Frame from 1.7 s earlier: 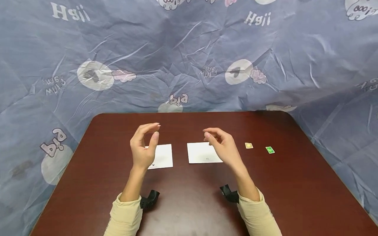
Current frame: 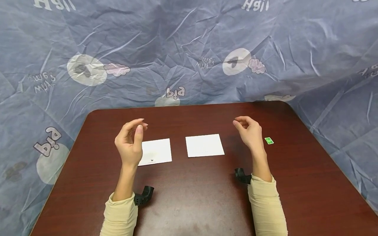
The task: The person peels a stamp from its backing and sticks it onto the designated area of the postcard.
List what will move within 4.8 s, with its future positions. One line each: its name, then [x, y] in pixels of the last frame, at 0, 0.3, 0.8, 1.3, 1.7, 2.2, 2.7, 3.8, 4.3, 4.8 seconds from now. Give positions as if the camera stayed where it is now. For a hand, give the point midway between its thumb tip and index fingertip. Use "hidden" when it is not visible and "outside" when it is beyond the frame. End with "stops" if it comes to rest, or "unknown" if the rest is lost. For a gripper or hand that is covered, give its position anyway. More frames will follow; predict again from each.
yellow stamp: [247, 138] [247, 138] [247, 138] [247, 137] [246, 137] [240, 133] [234, 123] [195, 139] [187, 143] [187, 143]
left hand: [145, 123] [145, 123] [144, 122] [144, 121] [143, 120] [150, 121] [160, 124] [190, 137] [195, 144] [195, 145]
right hand: [239, 120] [245, 122] [254, 130] [257, 137] [255, 138] [251, 134] [245, 125] [211, 140] [201, 146] [199, 145]

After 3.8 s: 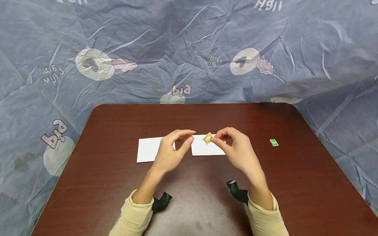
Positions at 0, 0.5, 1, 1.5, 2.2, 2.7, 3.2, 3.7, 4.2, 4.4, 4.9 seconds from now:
yellow stamp: [208, 138] [200, 143] [200, 143] [200, 144] [193, 140] [189, 139] [194, 137] [192, 138] [194, 136] [191, 137] [190, 138]
left hand: [198, 136] [203, 143] [203, 145] [201, 146] [196, 136] [191, 132] [195, 135] stops
right hand: [219, 140] [209, 145] [207, 144] [208, 145] [199, 140] [194, 143] [200, 139] [198, 141] [200, 136] [198, 139] [196, 140]

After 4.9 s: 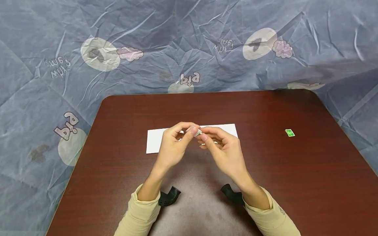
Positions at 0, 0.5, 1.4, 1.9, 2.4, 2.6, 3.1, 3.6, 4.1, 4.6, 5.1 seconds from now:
right hand: [205, 134] [205, 135] [206, 134] [209, 129] [210, 129] [210, 130] [210, 130] [211, 130] [209, 129] [206, 131] [205, 131]

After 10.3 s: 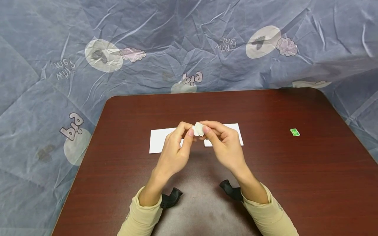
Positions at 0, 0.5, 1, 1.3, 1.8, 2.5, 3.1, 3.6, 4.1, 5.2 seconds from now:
white stamp backing paper: hidden [194, 131] [194, 130] [190, 127] [164, 112] [149, 109] [134, 114] [126, 122] [124, 126] [128, 132]
left hand: [199, 132] [198, 132] [196, 132] [190, 130] [167, 117] [152, 115] [137, 118] [130, 126] [127, 130] [147, 115]
right hand: [205, 127] [206, 126] [211, 124] stops

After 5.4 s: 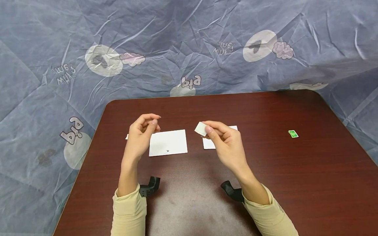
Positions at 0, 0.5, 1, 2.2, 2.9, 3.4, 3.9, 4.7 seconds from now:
yellow stamp: [201, 128] [200, 129] [198, 128] [197, 136] [196, 139] [198, 137] [199, 139] [199, 134]
left hand: [162, 120] [198, 136] [200, 134] [198, 136] [199, 135] [197, 135] [198, 137] [196, 132]
right hand: [208, 127] [207, 127] [203, 130] [201, 129] [202, 132] [205, 133] [204, 137] [205, 131]

